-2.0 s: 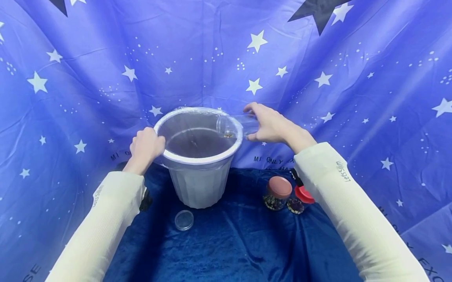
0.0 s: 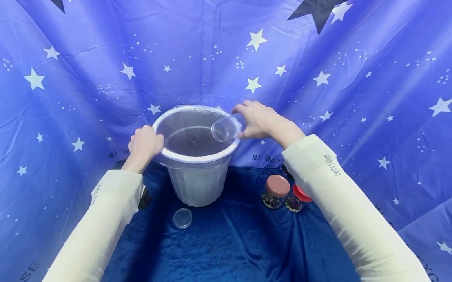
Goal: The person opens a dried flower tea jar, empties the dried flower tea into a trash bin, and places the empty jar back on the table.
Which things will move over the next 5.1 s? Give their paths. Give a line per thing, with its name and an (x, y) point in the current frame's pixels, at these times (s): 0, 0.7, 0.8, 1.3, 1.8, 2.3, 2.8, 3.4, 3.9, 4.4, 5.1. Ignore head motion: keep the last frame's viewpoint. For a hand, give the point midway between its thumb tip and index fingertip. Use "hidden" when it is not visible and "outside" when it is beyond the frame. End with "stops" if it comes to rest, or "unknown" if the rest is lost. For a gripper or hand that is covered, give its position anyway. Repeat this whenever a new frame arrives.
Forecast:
clear open plastic jar: (229, 127) (233, 125) (234, 124) (242, 123) (247, 123) (256, 124) (267, 125) (277, 133) (275, 147) (267, 159) (259, 173)
right hand: (242, 124) (248, 126) (249, 125) (253, 126) (256, 128) (266, 128) (277, 129) (285, 137) (282, 148) (272, 166) (264, 178)

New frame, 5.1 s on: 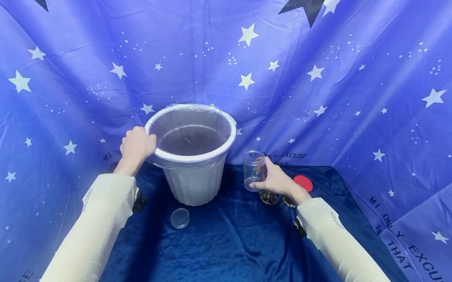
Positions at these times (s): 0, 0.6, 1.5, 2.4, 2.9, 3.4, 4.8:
clear open plastic jar: (254, 171) (247, 184) (245, 196) (241, 200) (245, 202) stops
right hand: (259, 175) (252, 187) (251, 200) (249, 204) (251, 206) (252, 209) (256, 202)

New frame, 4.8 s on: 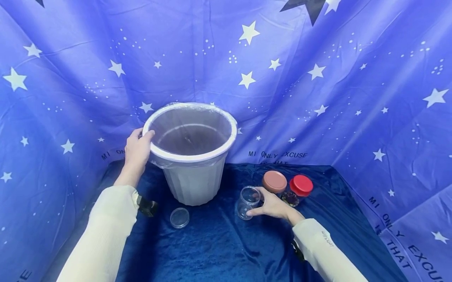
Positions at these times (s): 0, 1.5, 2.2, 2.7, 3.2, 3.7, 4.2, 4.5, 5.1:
flower tea jar with pink-brown lid: (272, 186) (272, 186) (272, 186) (272, 186) (272, 186) (271, 187) (269, 187) (268, 187) (261, 185)
left hand: (153, 128) (166, 118) (220, 140) (252, 162) (263, 183) (257, 194) (251, 192) (251, 188) (245, 185)
right hand: (256, 202) (265, 185) (274, 184) (282, 179) (284, 179) (284, 184) (280, 184) (280, 184) (271, 182)

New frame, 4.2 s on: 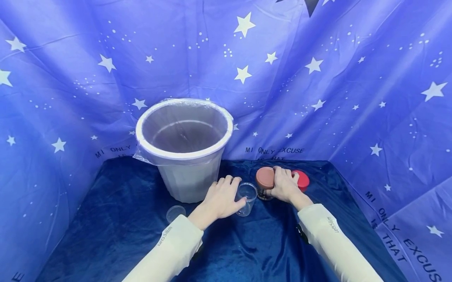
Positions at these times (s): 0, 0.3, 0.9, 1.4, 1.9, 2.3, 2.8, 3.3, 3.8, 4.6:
flower tea jar with pink-brown lid: (266, 183) (265, 183) (258, 181) (256, 181) (255, 181) (256, 181) (260, 174) (262, 170) (258, 170) (249, 173)
left hand: (248, 189) (248, 185) (242, 182) (240, 181) (239, 182) (238, 183) (239, 181) (241, 179) (245, 176) (246, 175)
right hand: (277, 180) (277, 181) (268, 179) (265, 179) (267, 181) (268, 181) (270, 176) (272, 170) (269, 170) (259, 173)

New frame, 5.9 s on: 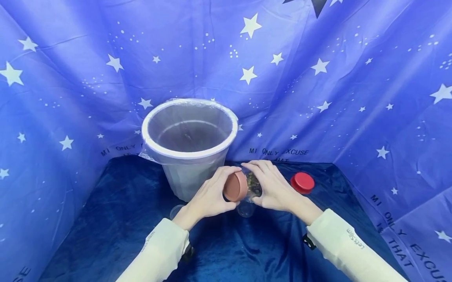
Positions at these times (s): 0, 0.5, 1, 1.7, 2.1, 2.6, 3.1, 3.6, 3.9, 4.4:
flower tea jar with pink-brown lid: (244, 186) (243, 193) (242, 195) (239, 197) (237, 201) (237, 200) (237, 199) (236, 201) (237, 198) (239, 196)
left hand: (244, 187) (245, 191) (244, 195) (241, 200) (244, 206) (241, 197) (240, 197) (242, 199) (243, 194) (243, 189)
right hand: (253, 182) (251, 190) (250, 194) (247, 198) (245, 205) (242, 203) (242, 203) (241, 203) (245, 201) (245, 201)

